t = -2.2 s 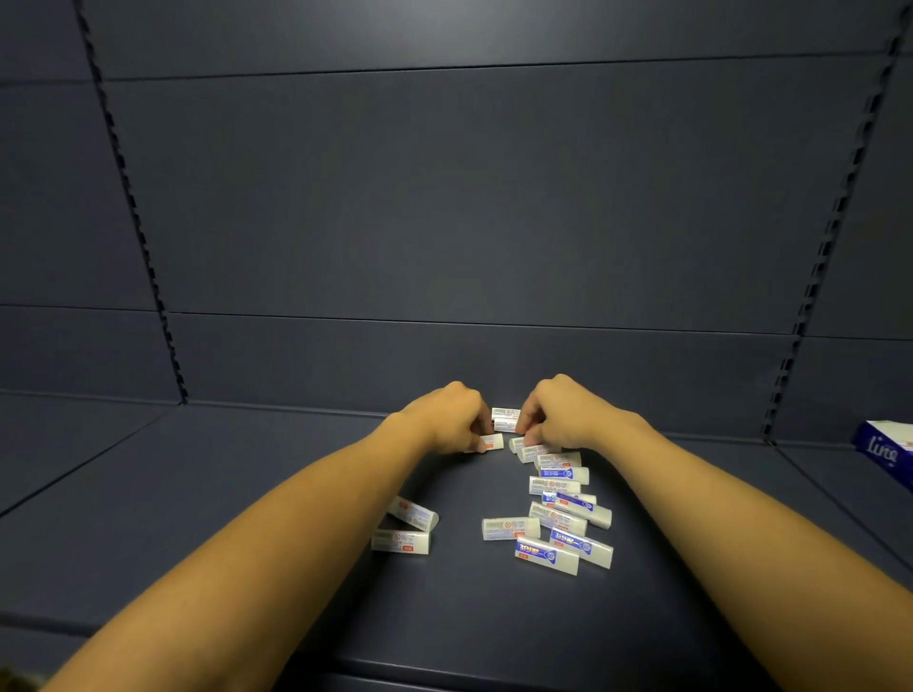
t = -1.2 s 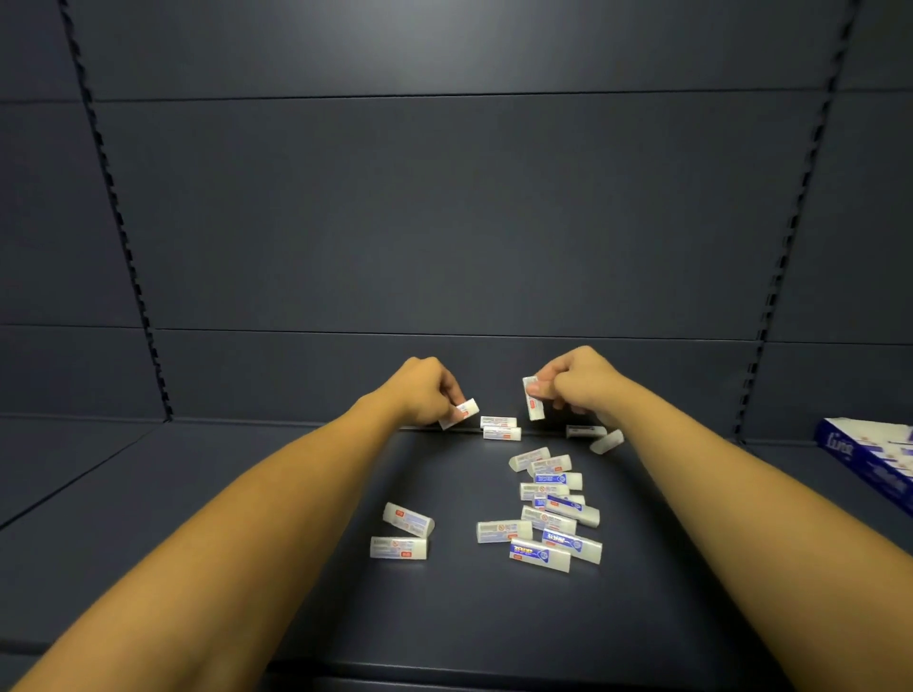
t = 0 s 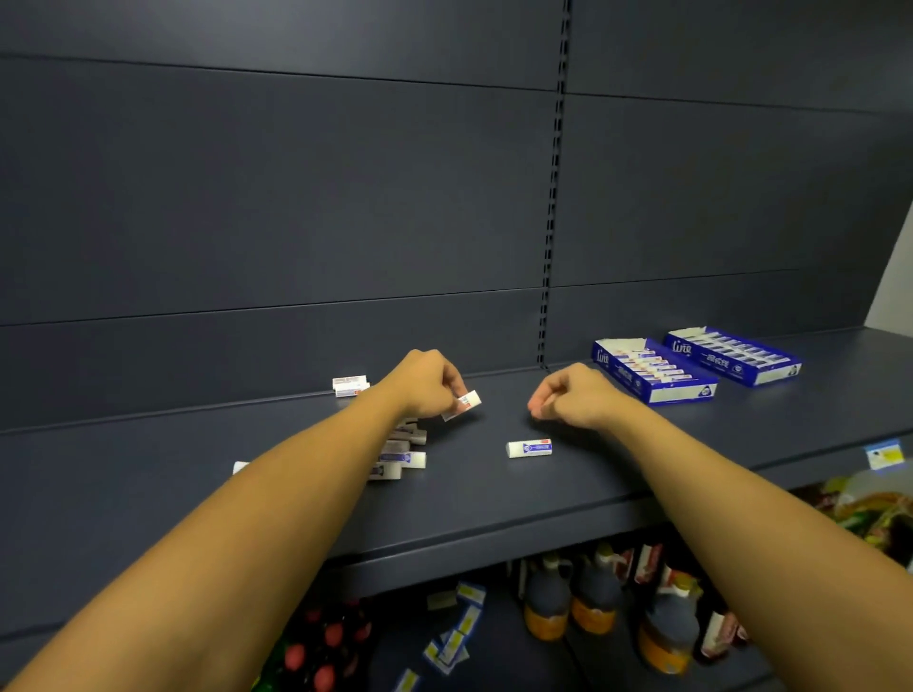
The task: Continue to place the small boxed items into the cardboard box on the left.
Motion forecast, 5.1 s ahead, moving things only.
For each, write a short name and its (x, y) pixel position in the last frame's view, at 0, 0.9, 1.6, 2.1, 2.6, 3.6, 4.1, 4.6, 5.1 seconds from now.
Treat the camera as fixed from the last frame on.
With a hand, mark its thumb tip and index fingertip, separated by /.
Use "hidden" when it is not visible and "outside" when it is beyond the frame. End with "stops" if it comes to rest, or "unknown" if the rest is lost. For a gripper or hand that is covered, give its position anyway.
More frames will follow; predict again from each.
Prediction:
small white boxed eraser: (462, 405) (554, 396) (600, 350) (627, 339) (624, 337) (656, 352) (658, 363) (673, 381) (667, 385)
small white boxed eraser: (529, 448) (628, 392) (653, 355) (665, 348) (661, 355) (667, 358) (673, 363) (677, 362) (679, 369)
left hand: (451, 403)/(463, 398) (546, 404)/(555, 395) (599, 366)/(603, 354) (628, 351)/(628, 342) (633, 341)/(624, 333) (654, 349)/(653, 343) (661, 358)/(654, 355) (678, 374)/(669, 372) (658, 383)/(658, 382)
right hand: (537, 417)/(532, 414) (636, 398)/(631, 394) (660, 358)/(654, 350) (671, 348)/(664, 342) (661, 355)/(659, 350) (665, 360)/(666, 351) (671, 364)/(672, 355) (676, 363)/(676, 356) (677, 369)/(677, 362)

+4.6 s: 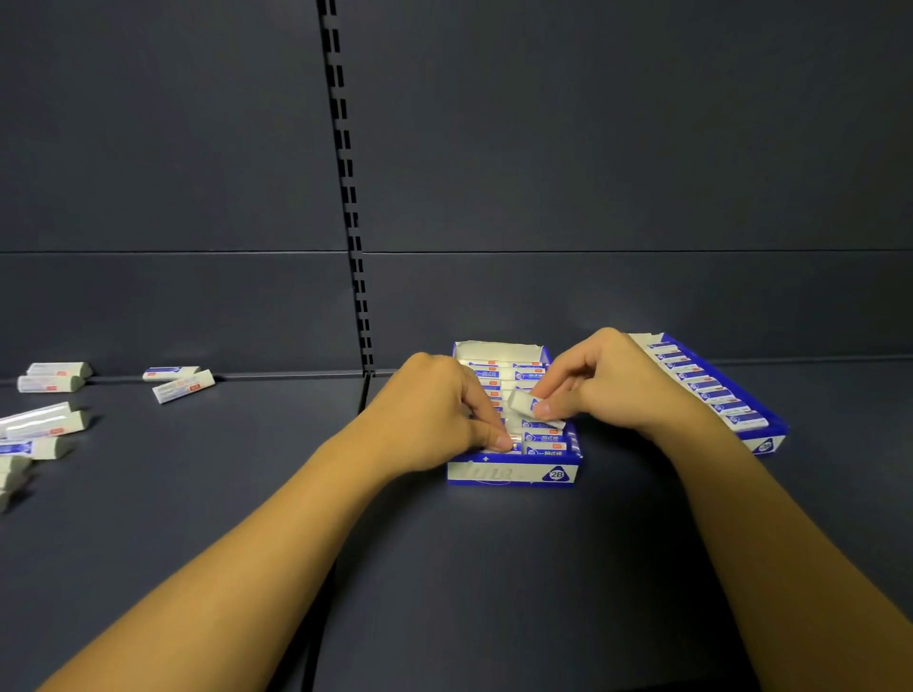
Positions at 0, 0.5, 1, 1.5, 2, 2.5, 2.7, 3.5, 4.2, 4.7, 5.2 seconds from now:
small white boxed eraser: (501, 447) (500, 448) (492, 446) (493, 449) (493, 448) (494, 450) (480, 447) hidden hidden hidden hidden
small white boxed eraser: (534, 408) (533, 421) (523, 445) (523, 447) (522, 447) (522, 450) (538, 447) hidden hidden hidden hidden
left hand: (512, 438)/(506, 427) (484, 442)/(492, 439) (483, 445)/(492, 441) (482, 448)/(491, 441) (483, 448)/(493, 442) (485, 446)/(493, 442) (473, 418)/(484, 419) (113, 395)/(113, 415) outside outside outside
right hand: (532, 410)/(532, 397) (530, 421)/(533, 408) (529, 449)/(533, 441) (533, 454)/(532, 446) (531, 452)/(538, 450) (536, 452)/(525, 445) (539, 423)/(530, 423) (395, 386)/(404, 384) (15, 444)/(53, 425) (18, 394)/(37, 378) (100, 372)/(70, 372)

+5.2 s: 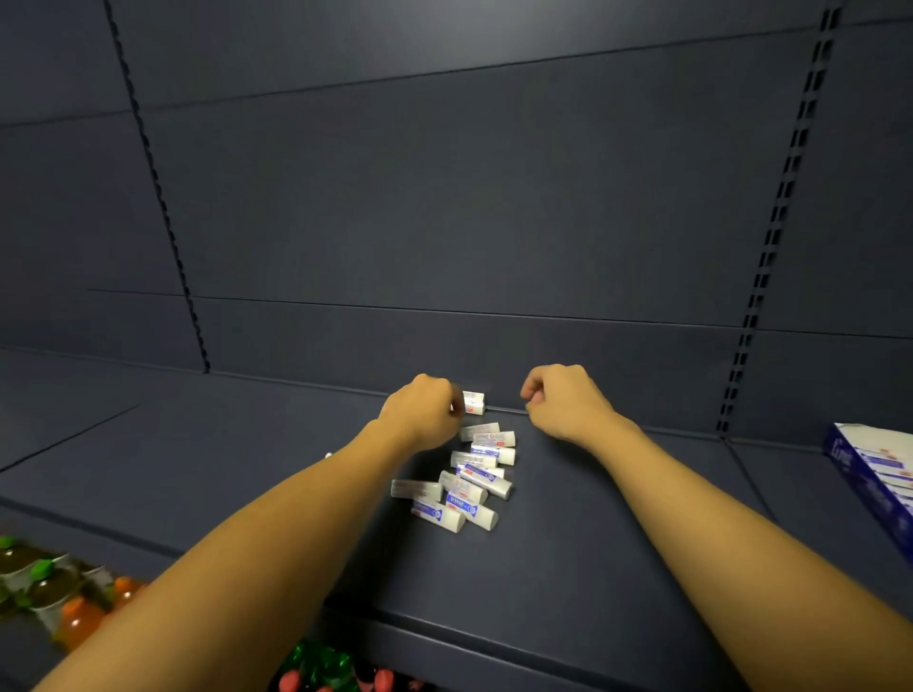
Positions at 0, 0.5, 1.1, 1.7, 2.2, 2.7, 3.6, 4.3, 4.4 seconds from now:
small white boxed eraser: (479, 429) (479, 429) (470, 431) (463, 428) (465, 429) (466, 429) (543, 395) (753, 452) (784, 460)
small white boxed eraser: (494, 439) (494, 439) (500, 437) (505, 432) (514, 428) (528, 412) (627, 421) outside outside
left hand: (455, 413)/(458, 414) (451, 422)/(480, 411) (440, 424)/(480, 426) (446, 423)/(477, 418) (458, 428)/(471, 419) (454, 419)/(470, 417) (538, 402)/(550, 387) (758, 456)/(758, 438) (787, 466)/(785, 447)
right hand: (543, 404)/(524, 402) (515, 424)/(511, 418) (518, 430)/(504, 424) (504, 438)/(494, 426) (512, 443)/(509, 422) (530, 421)/(525, 412) (633, 423)/(632, 411) outside outside

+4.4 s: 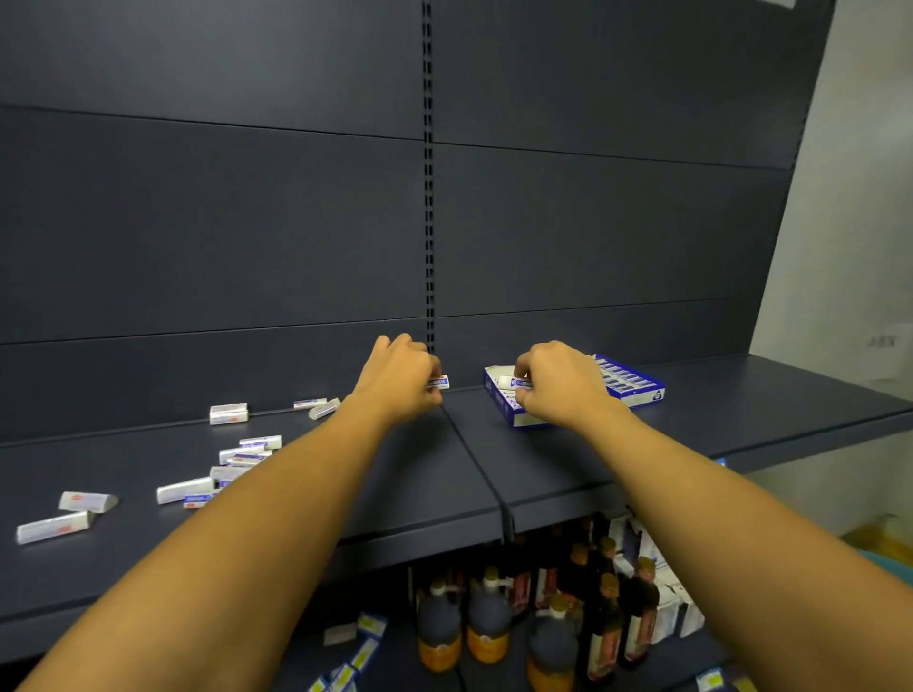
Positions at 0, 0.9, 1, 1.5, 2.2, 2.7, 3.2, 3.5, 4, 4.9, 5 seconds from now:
small white boxed eraser: (438, 382) (486, 355) (489, 356) (504, 369) (501, 360) (506, 375) (507, 383) stops
small white boxed eraser: (515, 382) (551, 350) (549, 354) (539, 367) (535, 359) (525, 364) (527, 364) (527, 365) (526, 372) (521, 386) (521, 386)
left hand: (436, 383)/(438, 376) (487, 353)/(485, 351) (489, 353)/(487, 352) (509, 367)/(501, 358) (504, 356)/(503, 353) (508, 373)/(509, 369) (507, 377)/(508, 373) (505, 378)/(508, 374) (508, 381)/(510, 377) (508, 383)/(503, 376) (508, 382)/(501, 377)
right hand: (523, 386)/(518, 377) (553, 353)/(551, 346) (548, 356)/(548, 349) (537, 369)/(537, 361) (534, 361)/(532, 354) (526, 366)/(525, 360) (526, 367)/(525, 360) (526, 368)/(526, 361) (527, 376)/(523, 366) (525, 387)/(520, 379) (524, 386)/(520, 377)

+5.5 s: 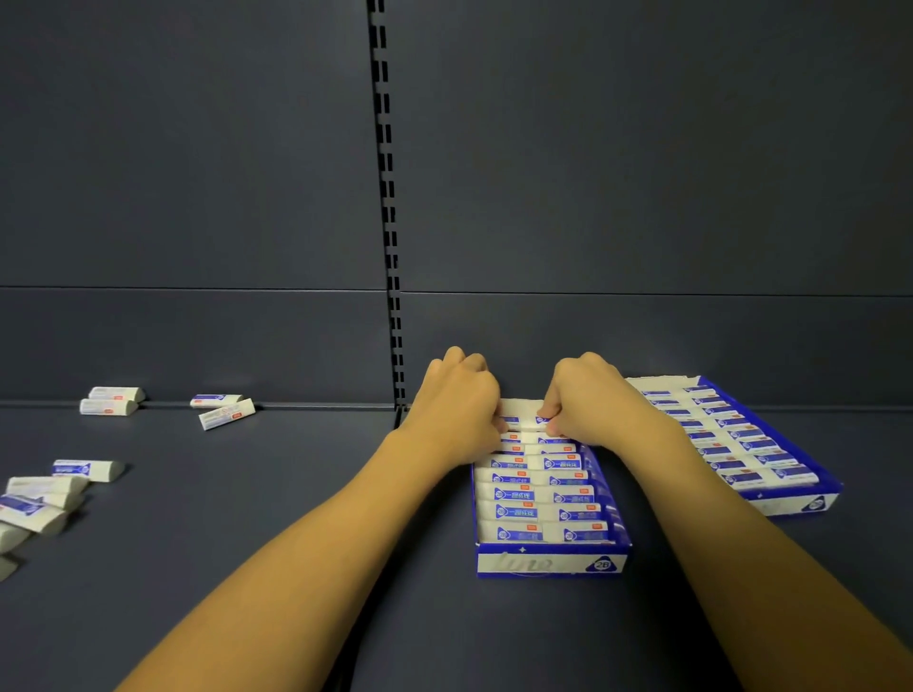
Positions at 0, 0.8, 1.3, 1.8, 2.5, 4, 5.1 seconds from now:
left hand: (509, 414)/(498, 400) (502, 418)/(498, 412) (502, 417)/(496, 411) (503, 423)/(497, 411) (557, 470)/(560, 465) (510, 414)/(509, 407) (243, 411)/(237, 423)
right hand: (539, 423)/(543, 401) (548, 423)/(538, 408) (546, 426)/(537, 414) (549, 427)/(540, 415) (553, 422)/(553, 409) (550, 418)/(541, 410) (464, 407)/(450, 387)

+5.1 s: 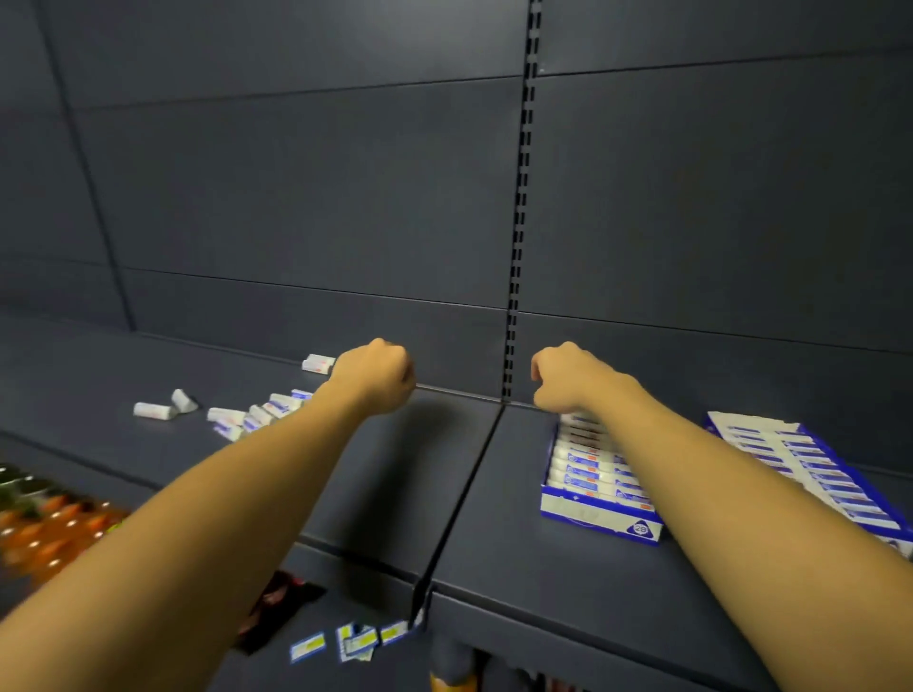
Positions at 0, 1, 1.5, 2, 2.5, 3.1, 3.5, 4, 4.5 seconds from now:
small white boxed eraser: (321, 360) (321, 360) (321, 360) (321, 360) (329, 365) (325, 368) (314, 370) (302, 375) (294, 378)
small white boxed eraser: (317, 368) (317, 368) (317, 368) (317, 368) (317, 368) (313, 375) (309, 379) (321, 381) (327, 383)
left hand: (405, 373)/(399, 381) (171, 383)/(181, 390) (246, 363)/(259, 361) (287, 354)/(308, 350) (298, 360)/(313, 368) (303, 361)/(326, 361) (294, 363)/(316, 364) (284, 368)/(294, 367) (284, 371)/(290, 374)
right hand: (552, 397)/(545, 384) (321, 394)/(327, 388) (344, 368)/(343, 364) (354, 365)/(348, 366) (328, 376)/(329, 374) (319, 372)/(311, 367) (317, 370)/(307, 373) (309, 383)/(314, 375) (322, 386)/(324, 381)

